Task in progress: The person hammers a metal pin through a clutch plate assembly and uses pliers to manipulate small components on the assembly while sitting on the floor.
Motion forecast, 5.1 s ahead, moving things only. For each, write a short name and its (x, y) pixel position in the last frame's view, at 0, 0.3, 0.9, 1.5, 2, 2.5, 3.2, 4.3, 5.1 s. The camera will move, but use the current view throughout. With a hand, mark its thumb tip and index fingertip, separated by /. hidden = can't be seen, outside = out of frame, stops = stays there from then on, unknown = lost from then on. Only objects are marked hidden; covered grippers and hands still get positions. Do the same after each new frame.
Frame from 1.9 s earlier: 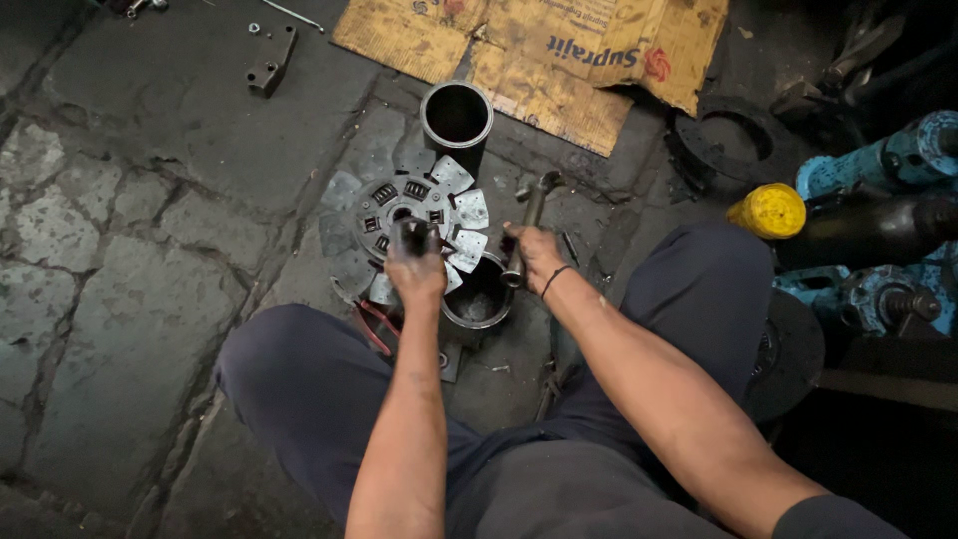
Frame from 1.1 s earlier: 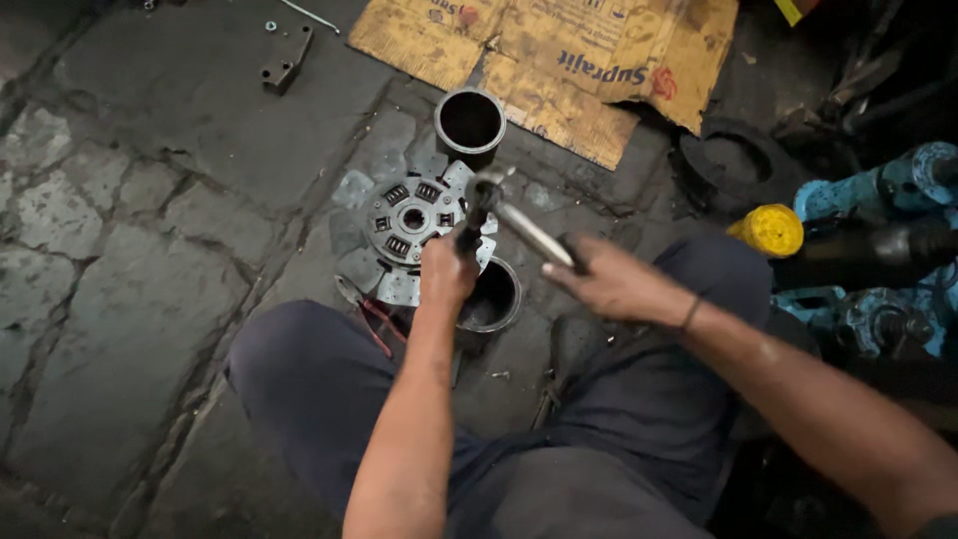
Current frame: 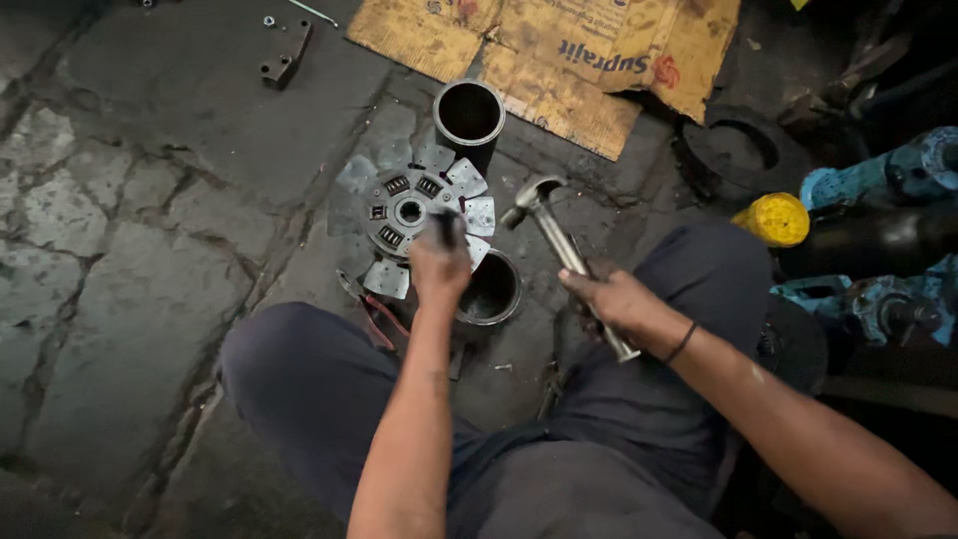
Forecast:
steel claw hammer: (572, 260) (546, 210) (514, 203) (508, 220) (508, 215) (514, 214) (520, 208) (514, 208) (518, 258)
dark metal punch: (446, 229) (360, 276) hidden hidden hidden hidden (399, 239) (405, 239) (445, 242)
left hand: (454, 232)/(452, 217) (376, 258)/(355, 260) (415, 272)/(399, 302) (411, 271)/(382, 290) (424, 278)/(426, 288) (430, 268)/(424, 290) (416, 231)/(407, 229) (421, 229)/(405, 228) (448, 239)/(449, 228)
right hand: (559, 279)/(568, 289) (527, 221)/(531, 233) (492, 223)/(499, 231) (486, 235)/(497, 243) (488, 231)/(497, 242) (494, 228)/(497, 239) (499, 218)/(502, 232) (491, 221)/(499, 235) (521, 292)/(540, 264)

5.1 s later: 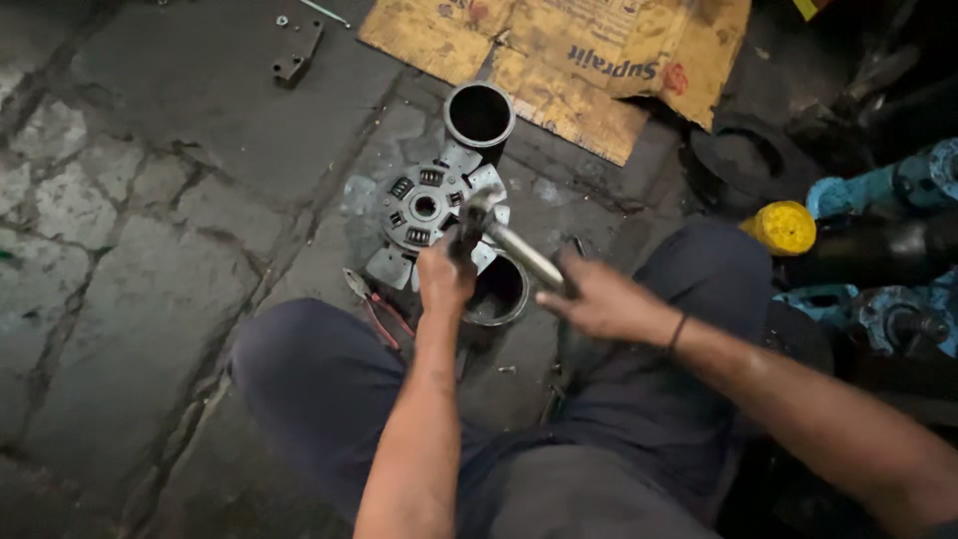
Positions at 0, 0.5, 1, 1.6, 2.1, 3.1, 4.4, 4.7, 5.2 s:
steel claw hammer: (534, 260) (577, 232) (582, 247) (593, 263) (603, 249) (529, 238) (530, 223) (526, 219) (521, 222)
dark metal punch: (460, 244) (461, 241) (400, 227) hidden hidden hidden (367, 288) (364, 284) (360, 280)
left hand: (463, 241)/(464, 231) (463, 247)/(466, 227) (423, 221)/(410, 220) (484, 239)/(476, 235) (398, 230)/(409, 228) (427, 285)/(398, 295) (390, 280)/(377, 282) (382, 277)/(373, 279) (371, 268)/(364, 274)
right hand: (537, 294)/(555, 267) (552, 284)/(570, 251) (568, 272)/(579, 279) (599, 262)/(582, 264) (598, 268)/(603, 274) (528, 221)/(523, 227) (511, 222)/(505, 227) (507, 227)/(504, 232) (503, 232)/(504, 238)

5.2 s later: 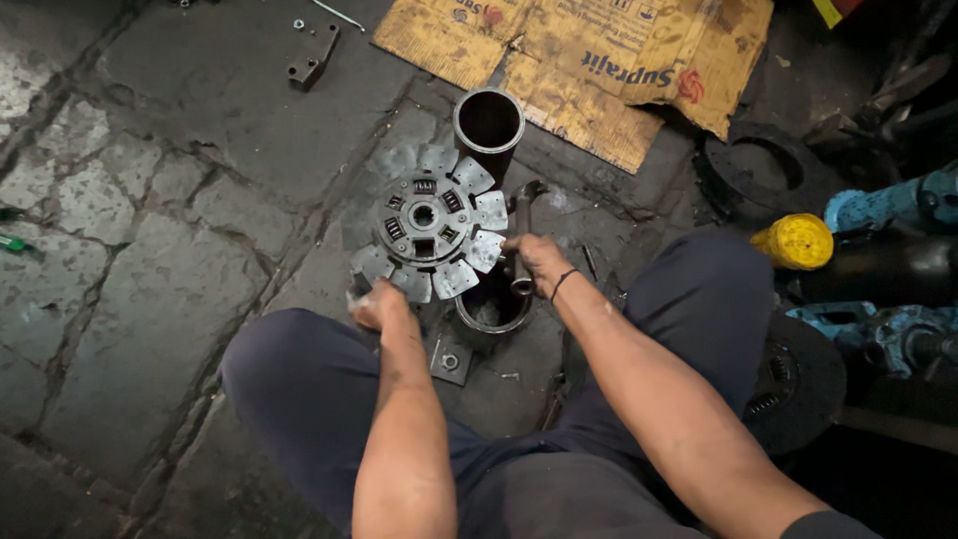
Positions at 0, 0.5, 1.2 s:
dark metal punch: (361, 286) (367, 271) (419, 243)
left hand: (372, 274)/(365, 280) (382, 264)/(366, 270) (440, 239)/(429, 228)

